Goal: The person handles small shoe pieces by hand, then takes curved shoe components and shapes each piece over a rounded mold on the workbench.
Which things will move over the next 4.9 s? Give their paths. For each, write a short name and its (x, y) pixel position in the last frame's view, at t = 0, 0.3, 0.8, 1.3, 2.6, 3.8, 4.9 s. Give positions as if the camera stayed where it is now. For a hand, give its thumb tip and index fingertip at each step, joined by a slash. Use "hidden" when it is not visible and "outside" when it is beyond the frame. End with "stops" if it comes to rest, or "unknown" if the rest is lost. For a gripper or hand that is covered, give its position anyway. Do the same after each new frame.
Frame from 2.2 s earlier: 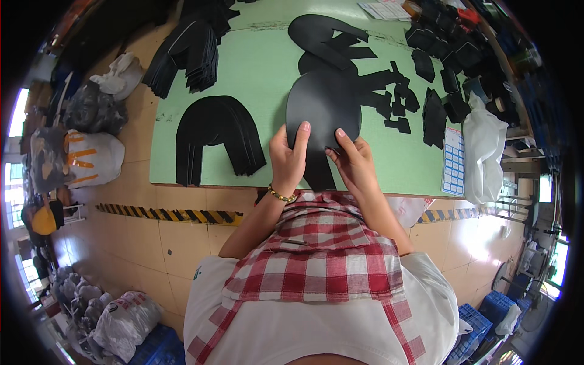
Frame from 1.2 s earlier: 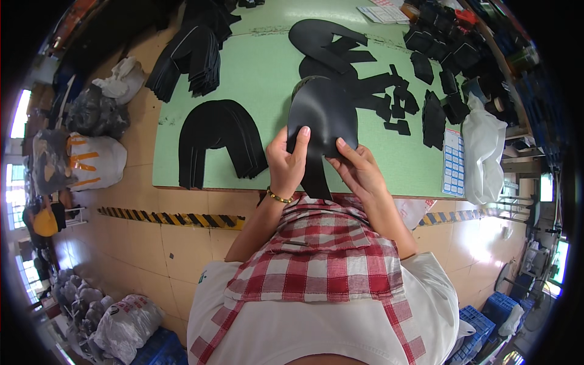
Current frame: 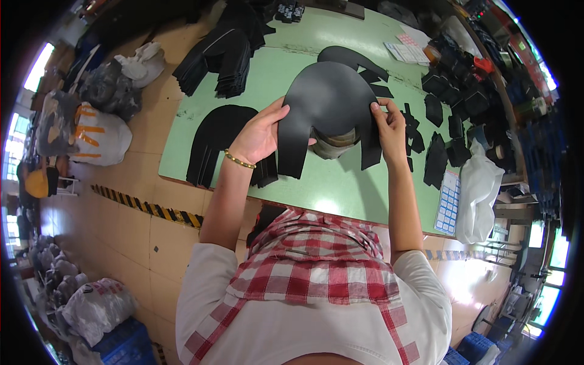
black leather shoe upper piece: (329, 105) (329, 104) (335, 105) (338, 109) (331, 112) (338, 137) (339, 133)
left hand: (286, 107)/(303, 99) (284, 107)/(300, 98) (312, 118)/(318, 112) (315, 125)/(322, 115) (305, 102)/(292, 119) (308, 130)/(309, 140) (305, 137)/(317, 136)
right hand: (373, 105)/(370, 107) (372, 104)/(368, 104) (371, 99)/(370, 106) (376, 102)/(379, 108) (363, 105)/(360, 120) (375, 135)/(367, 153) (380, 128)/(372, 138)

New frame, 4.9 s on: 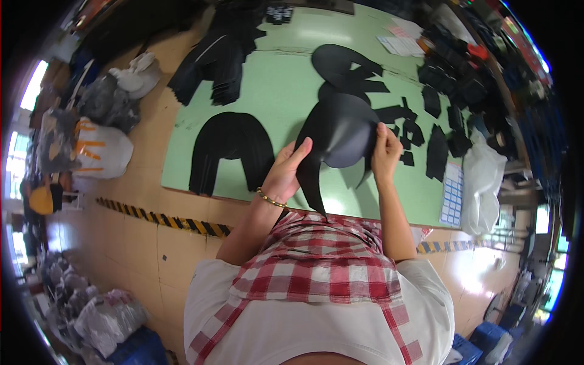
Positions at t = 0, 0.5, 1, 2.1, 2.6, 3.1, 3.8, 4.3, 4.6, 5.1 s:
black leather shoe upper piece: (339, 133) (238, 129) (245, 130) (254, 128) (295, 120) (362, 134) (367, 137) (364, 135) (348, 116) (346, 120)
left hand: (305, 140)/(318, 138) (206, 144)/(214, 135) (219, 152)/(228, 135) (228, 152)/(237, 139) (260, 141)/(272, 128) (336, 145)/(347, 138) (342, 147)/(351, 145) (341, 145)/(347, 137) (336, 139)/(327, 119) (338, 139)/(327, 113)
right hand: (380, 126)/(373, 136) (280, 107)/(284, 118) (284, 103)/(285, 111) (294, 102)/(297, 108) (349, 102)/(347, 108) (402, 129)/(398, 133) (404, 132)/(400, 136) (400, 129)/(397, 134) (392, 114)/(386, 120) (389, 115)/(385, 120)

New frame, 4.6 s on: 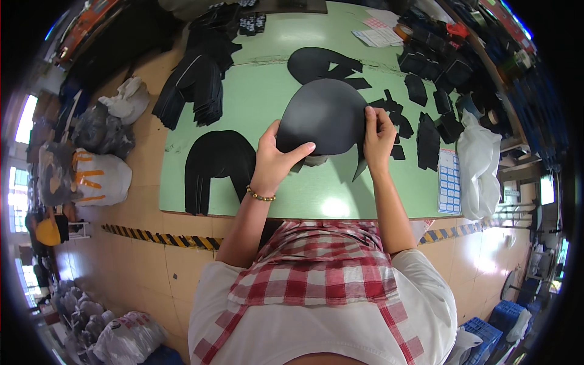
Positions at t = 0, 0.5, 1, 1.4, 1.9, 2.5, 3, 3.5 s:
black leather shoe upper piece: (323, 120) (322, 124) (322, 127) (317, 120) (314, 120) (307, 113) (318, 116) (324, 119)
left hand: (313, 146)/(302, 126) (315, 145)/(302, 120) (316, 147)/(303, 127) (298, 135)/(296, 123) (281, 128)/(294, 122) (276, 118)/(281, 122) (298, 118)/(286, 133) (305, 121)/(294, 135)
right hand: (368, 109)/(364, 116) (366, 110)/(363, 117) (365, 113)/(363, 120) (359, 104)/(357, 112) (356, 101)/(355, 111) (349, 98)/(350, 106) (342, 106)/(348, 126) (350, 111)/(351, 130)

